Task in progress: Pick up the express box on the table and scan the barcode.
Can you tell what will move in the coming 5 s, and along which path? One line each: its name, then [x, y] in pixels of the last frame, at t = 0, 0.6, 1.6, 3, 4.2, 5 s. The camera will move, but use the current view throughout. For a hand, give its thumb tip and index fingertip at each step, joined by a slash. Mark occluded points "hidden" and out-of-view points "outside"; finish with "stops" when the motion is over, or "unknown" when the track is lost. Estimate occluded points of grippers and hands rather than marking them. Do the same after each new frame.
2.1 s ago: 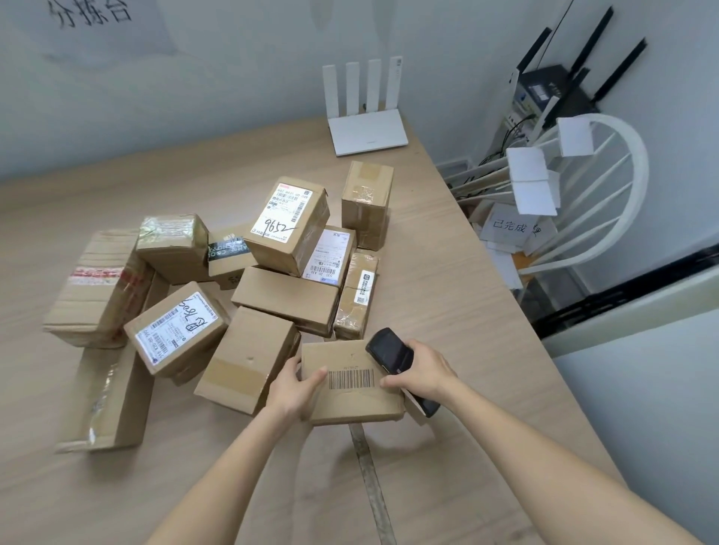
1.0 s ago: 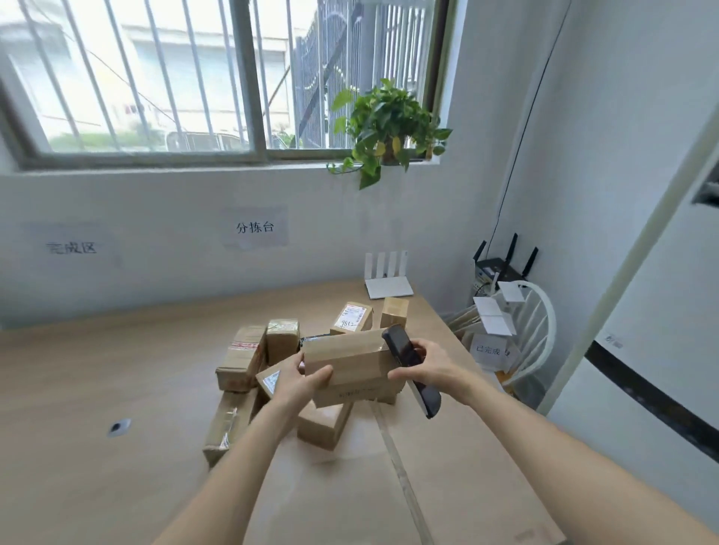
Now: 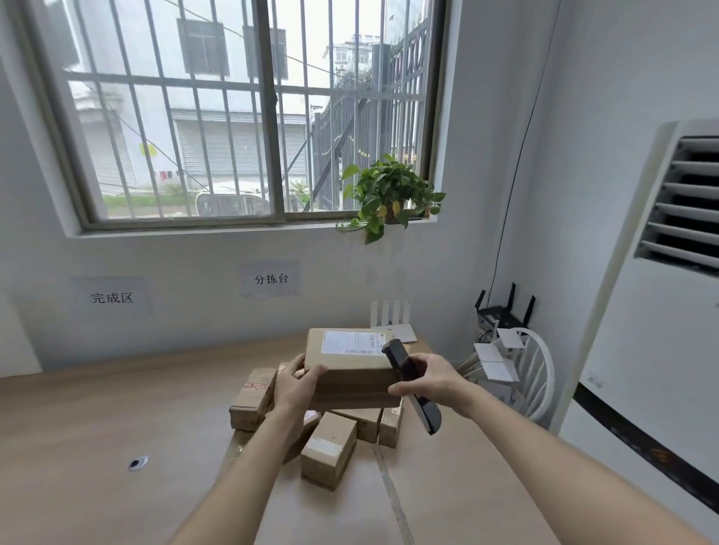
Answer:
black handheld barcode scanner: [411, 382] [422, 368] [412, 322] [163, 397] hidden hidden
wide cardboard box with printed barcode and white label: [352, 366] [358, 340] [323, 333] [4, 460] hidden hidden
left hand: [326, 368]/[311, 354] [349, 381]/[312, 332] [308, 348]/[272, 320] outside unknown
right hand: [388, 393]/[396, 374] [400, 386]/[409, 361] [405, 345]/[405, 308] [158, 434]/[151, 387] unknown

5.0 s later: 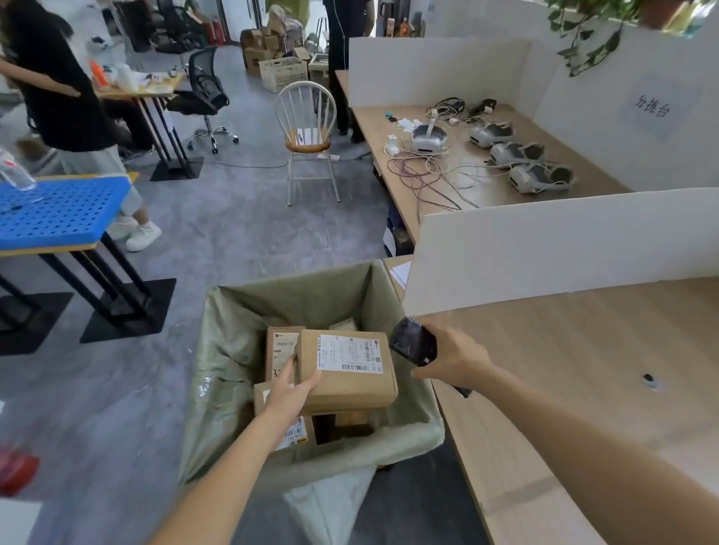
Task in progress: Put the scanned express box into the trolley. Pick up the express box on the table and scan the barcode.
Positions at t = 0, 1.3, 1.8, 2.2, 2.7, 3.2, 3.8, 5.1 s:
black handheld barcode scanner: [424, 349] [508, 389] outside hidden hidden hidden hidden hidden
wide cardboard box with printed barcode and white label: [345, 369] [356, 404] stops
left hand: [319, 370]/[298, 351] [360, 386]/[343, 344] outside/[575, 497] unknown
right hand: [414, 372]/[417, 340] [494, 419]/[500, 374] outside unknown

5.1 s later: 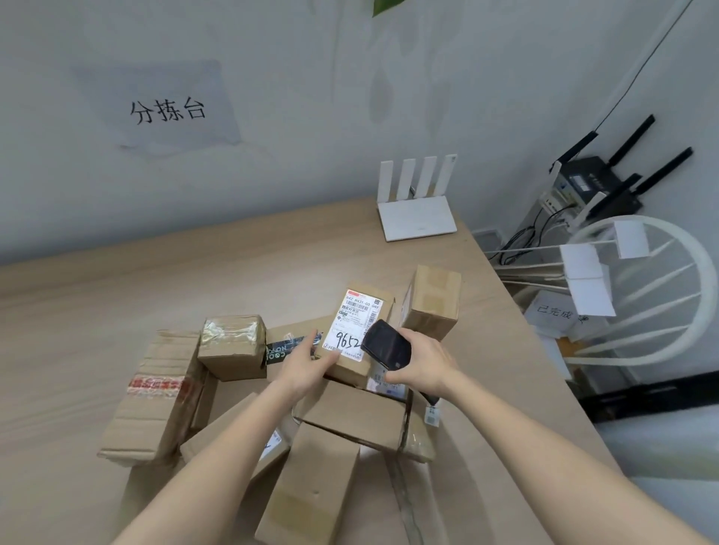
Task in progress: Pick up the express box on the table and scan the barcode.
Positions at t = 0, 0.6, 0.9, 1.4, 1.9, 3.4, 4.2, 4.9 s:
black handheld barcode scanner: [394, 354] [401, 356] [407, 370] outside hidden hidden hidden hidden
cardboard box marked 9652: [356, 333] [366, 327] [353, 336] [33, 540] hidden hidden hidden hidden
left hand: [338, 351]/[314, 329] [352, 361]/[340, 345] [354, 391]/[319, 347] outside unknown
right hand: [383, 378]/[385, 341] [382, 389]/[388, 338] [387, 420]/[386, 359] outside/[117, 543] unknown

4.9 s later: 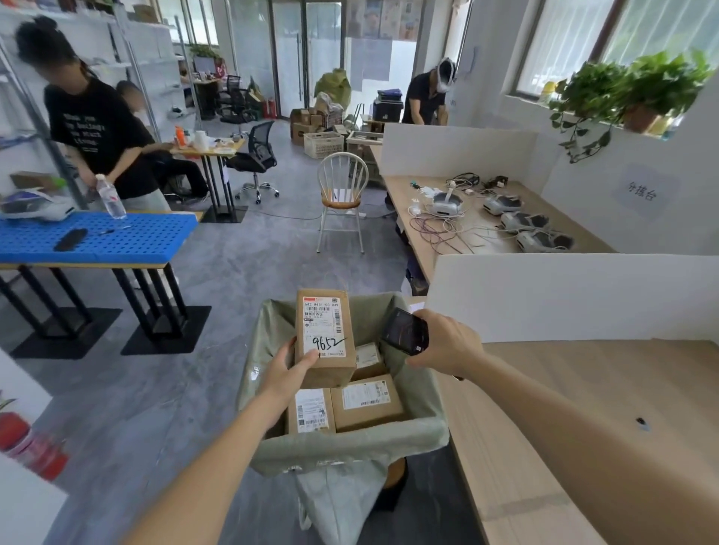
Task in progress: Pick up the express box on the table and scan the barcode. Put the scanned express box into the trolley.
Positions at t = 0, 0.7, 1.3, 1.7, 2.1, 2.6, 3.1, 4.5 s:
black handheld barcode scanner: [413, 337] [393, 326] [391, 323] [410, 322] [486, 350] outside hidden hidden
cardboard box marked 9652: [325, 336] [347, 335] [352, 337] [345, 333] [345, 333] hidden hidden hidden
left hand: [319, 350]/[302, 336] [342, 336]/[327, 334] [333, 337]/[322, 333] [342, 328]/[339, 312] [394, 324]/[396, 296] outside unknown
right hand: [407, 357]/[412, 316] [389, 337]/[393, 314] [387, 334]/[390, 313] [404, 335]/[411, 320] [474, 374]/[490, 347] outside unknown

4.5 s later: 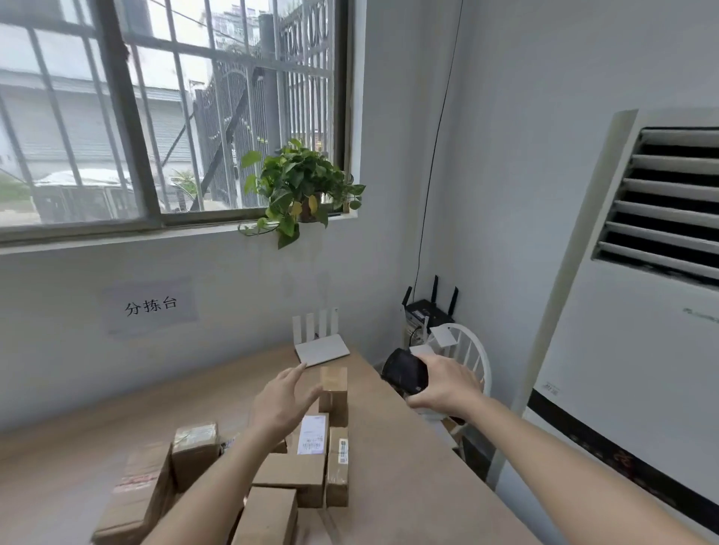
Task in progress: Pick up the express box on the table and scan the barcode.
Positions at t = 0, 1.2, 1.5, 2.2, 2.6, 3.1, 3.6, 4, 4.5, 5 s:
black handheld barcode scanner: [412, 378] [355, 376] [352, 379] [359, 345] [353, 345] [336, 364] [302, 363] [299, 364] [307, 360] [314, 345]
taped cardboard box marked 5505: [334, 392] [334, 379] [334, 381] [334, 341] [319, 327] [291, 341] [252, 335] [247, 350] [246, 336] [241, 339]
left hand: [320, 382]/[304, 358] [329, 375]/[316, 376] [332, 379]/[325, 377] [330, 334]/[320, 341] [314, 337]/[301, 326] [293, 349]/[272, 335] [262, 356]/[222, 330] [242, 377]/[210, 348] [255, 370]/[209, 342] [243, 377]/[204, 348]
right hand: [408, 401]/[411, 368] [346, 382]/[351, 378] [346, 385]/[347, 377] [347, 350]/[348, 337] [338, 354]/[341, 333] [317, 383]/[325, 350] [283, 381]/[285, 345] [280, 386]/[280, 349] [291, 383]/[289, 344] [308, 374]/[307, 330]

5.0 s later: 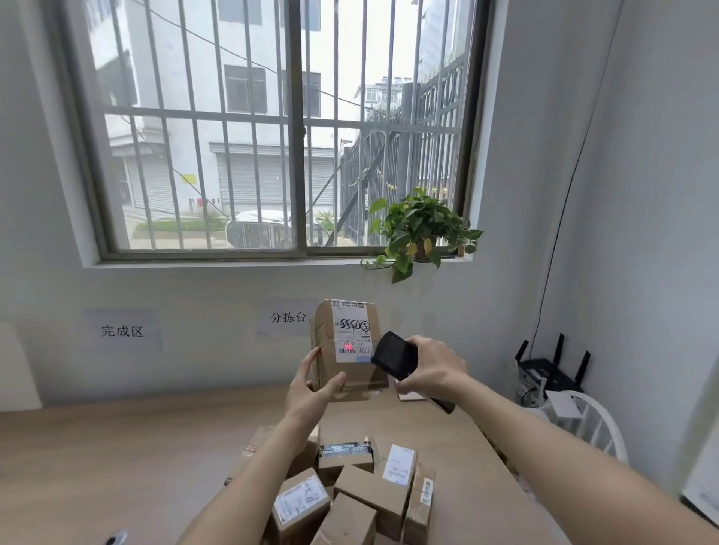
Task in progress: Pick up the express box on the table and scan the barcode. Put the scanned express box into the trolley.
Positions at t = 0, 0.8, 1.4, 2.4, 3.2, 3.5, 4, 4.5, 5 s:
black handheld barcode scanner: [406, 365] [356, 368] outside hidden hidden hidden hidden hidden outside
taped cardboard box marked 5505: [349, 347] [241, 383] outside hidden hidden hidden hidden hidden hidden
left hand: [346, 377]/[323, 349] [238, 412]/[204, 387] outside unknown
right hand: [397, 388]/[401, 351] [354, 395]/[343, 352] outside unknown

